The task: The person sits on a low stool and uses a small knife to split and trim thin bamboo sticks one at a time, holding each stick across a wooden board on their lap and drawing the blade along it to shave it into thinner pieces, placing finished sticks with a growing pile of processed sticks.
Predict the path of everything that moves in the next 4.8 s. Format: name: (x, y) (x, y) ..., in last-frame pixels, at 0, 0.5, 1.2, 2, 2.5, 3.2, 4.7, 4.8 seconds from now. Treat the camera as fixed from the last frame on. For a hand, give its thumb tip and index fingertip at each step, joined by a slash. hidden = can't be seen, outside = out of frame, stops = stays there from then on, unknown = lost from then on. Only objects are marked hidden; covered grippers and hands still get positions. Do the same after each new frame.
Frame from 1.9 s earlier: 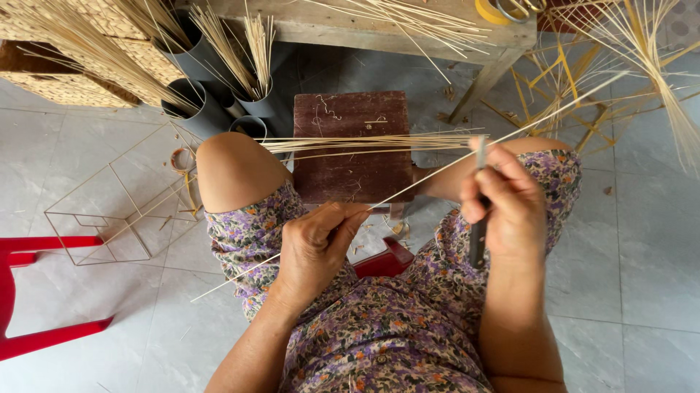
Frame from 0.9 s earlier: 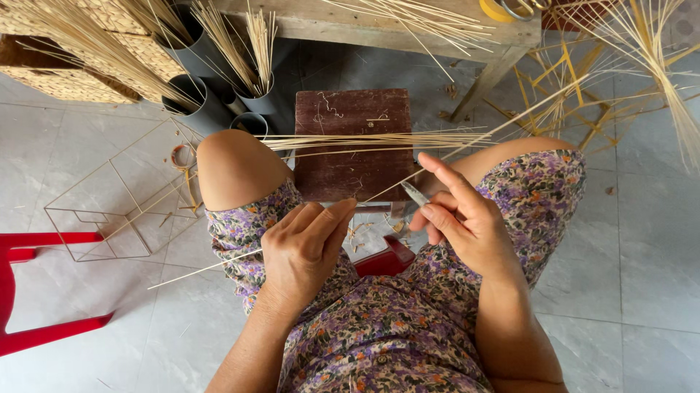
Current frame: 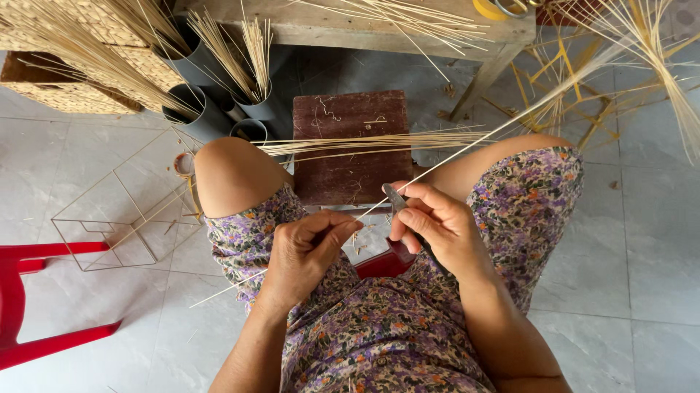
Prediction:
small black-handled knife: (413, 227) (482, 198) (479, 206) (452, 217) (535, 188) (441, 216) (432, 219) (427, 219)
thin bamboo stick: (407, 186) (392, 201) (353, 229) (335, 248) (325, 241) (333, 231) stops
left hand: (350, 227)/(355, 225) (331, 239)/(337, 239) (338, 246)/(345, 231) (368, 234)/(374, 232) (345, 232)/(352, 231) (349, 222)/(356, 220) stops
right hand: (407, 212)/(395, 183) (485, 173)/(485, 146) (481, 177)/(474, 153) (449, 192)/(435, 169) (553, 152)/(557, 124) (444, 193)/(444, 156) (442, 201)/(442, 145) (435, 199)/(438, 146)

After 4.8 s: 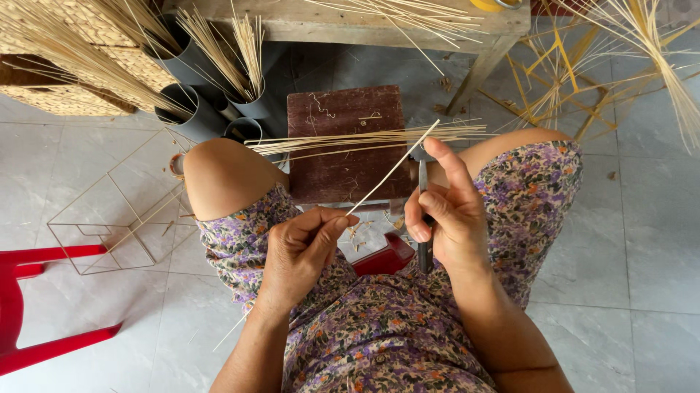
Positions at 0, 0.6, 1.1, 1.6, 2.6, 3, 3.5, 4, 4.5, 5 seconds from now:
small black-handled knife: (423, 215) (505, 182) (500, 182) (442, 202) (460, 10) (423, 65) (411, 148) (399, 141) (389, 136) (387, 134)
thin bamboo stick: (328, 233) (328, 234) (326, 241) (274, 248) outside hidden hidden hidden hidden hidden
left hand: (343, 220)/(353, 221) (342, 222)/(352, 223) (345, 231)/(354, 232) (371, 213)/(365, 213) (365, 169)/(368, 166) (344, 100)/(335, 95) (334, 84)/(326, 82) (340, 101)/(331, 98) (337, 111)/(329, 105) (328, 123)/(326, 120)
right hand: (431, 196)/(433, 141) (520, 155)/(535, 117) (508, 149)/(505, 124) (415, 199)/(421, 189) outside (395, 51)/(393, 46) (364, 129)/(369, 126) (350, 126)/(353, 124) (341, 119)/(346, 117) (345, 119)/(349, 116)

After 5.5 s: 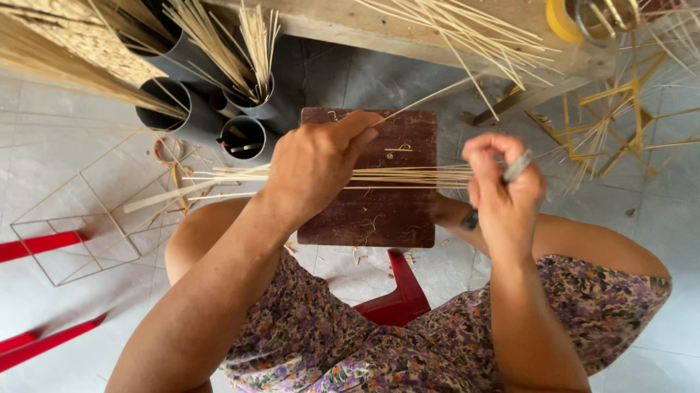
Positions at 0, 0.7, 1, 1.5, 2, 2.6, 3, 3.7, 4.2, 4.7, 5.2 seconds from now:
small black-handled knife: (498, 189) (460, 235) (436, 205) (505, 197) (607, 203) (466, 210) (498, 207) (514, 217) (533, 201) (437, 214) (444, 217)
thin bamboo stick: (312, 147) (473, 123) (442, 166) (378, 173) (368, 158) (366, 176) (359, 177) (347, 169) (338, 173) (379, 181) (435, 173)
left hand: (372, 138)/(373, 127) (388, 158)/(403, 155) (400, 180)/(409, 175) (368, 183)/(377, 181) (335, 167)/(341, 169) (365, 182)/(370, 179) (355, 183)/(360, 184) (336, 171)/(341, 172) (335, 174)/(338, 176) (382, 181)/(387, 179) (392, 186)/(394, 186)
right hand: (469, 156)/(469, 152) (455, 220)/(449, 180) (429, 186)/(418, 152) (512, 180)/(505, 147) (627, 186)/(631, 151) (472, 191)/(466, 150) (511, 189)/(505, 150) (531, 198)/(540, 149) (555, 183)/(562, 142) (445, 197)/(442, 154) (452, 194)/(440, 162)

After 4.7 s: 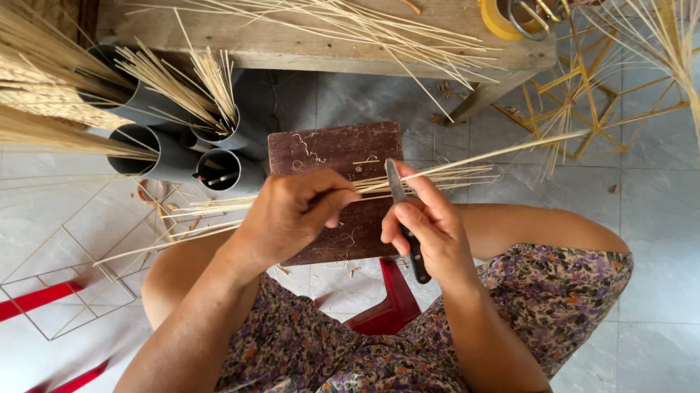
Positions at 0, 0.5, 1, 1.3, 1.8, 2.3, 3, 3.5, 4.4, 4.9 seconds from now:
small black-handled knife: (406, 221) (414, 222) (433, 213) (470, 188) (472, 178) (471, 175) (472, 174) (462, 181) (442, 196) (481, 197)
thin bamboo stick: (345, 196) (397, 181) (412, 180) (399, 170) (381, 165) (381, 163) (380, 161) (372, 160) (352, 93) (387, 129)
left hand: (346, 196)/(351, 193) (356, 200)/(359, 199) (377, 195)/(377, 189) (539, 277)/(549, 249) (413, 168)/(377, 180) (436, 158)/(401, 172) (418, 152)/(380, 174) (418, 135)/(395, 133) (412, 123)/(428, 123) (455, 127)/(455, 104)
right hand: (409, 203)/(403, 162) (417, 199)/(403, 170) (437, 196)/(425, 165) (474, 170)/(467, 146) (474, 151)/(466, 140) (474, 149)/(466, 140) (474, 147)/(464, 133) (476, 155)/(450, 156) (449, 179)/(431, 155) (438, 134)/(422, 115)

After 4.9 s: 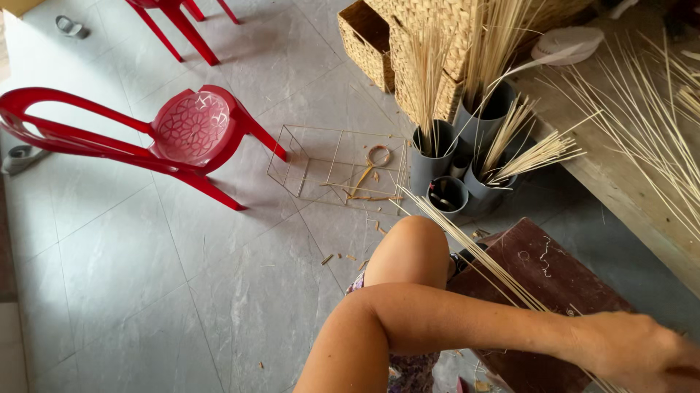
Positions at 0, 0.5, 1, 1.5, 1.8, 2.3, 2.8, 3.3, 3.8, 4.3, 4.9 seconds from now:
thin bamboo stick: (654, 328) (648, 379) (580, 344) outside outside (611, 344) (605, 374) outside (624, 390) outside (624, 392)
left hand: outside outside (513, 274)/(514, 280) (553, 342)/(554, 348) (539, 325)/(540, 334) (522, 281)/(524, 289) (553, 344)/(556, 346) (556, 349)/(555, 352) (532, 326)/(528, 336) (569, 354)/(584, 347) (551, 328)/(559, 327)

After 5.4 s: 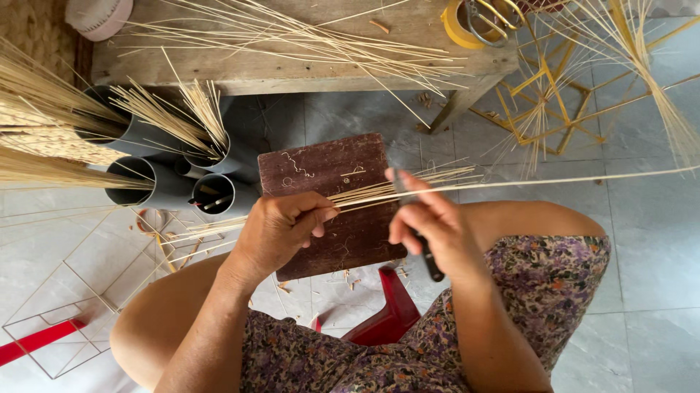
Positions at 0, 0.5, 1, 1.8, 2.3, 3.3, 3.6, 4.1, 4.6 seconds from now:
small black-handled knife: (416, 224) (404, 232) (408, 225) (403, 226) (517, 194) (429, 212) (491, 198) (412, 229) (395, 233)
thin bamboo stick: (432, 190) (387, 163) (422, 174) (406, 180) (368, 184) (376, 197) (377, 191) (362, 177) (399, 184)
left hand: (330, 214)/(334, 209) (330, 194)/(331, 182) (344, 204)/(355, 215) (351, 211)/(352, 202) (295, 207)/(298, 202) (326, 221)/(334, 224) (289, 220)/(299, 226) (303, 211)/(312, 217) (330, 222)/(337, 227)
right hand: (414, 205)/(400, 173) (391, 218)/(378, 186) (399, 209)/(387, 177) (394, 208)/(381, 180) (537, 166)/(541, 136) (425, 196)/(413, 164) (501, 170)/(501, 138) (414, 208)/(402, 169) (388, 214)/(370, 186)

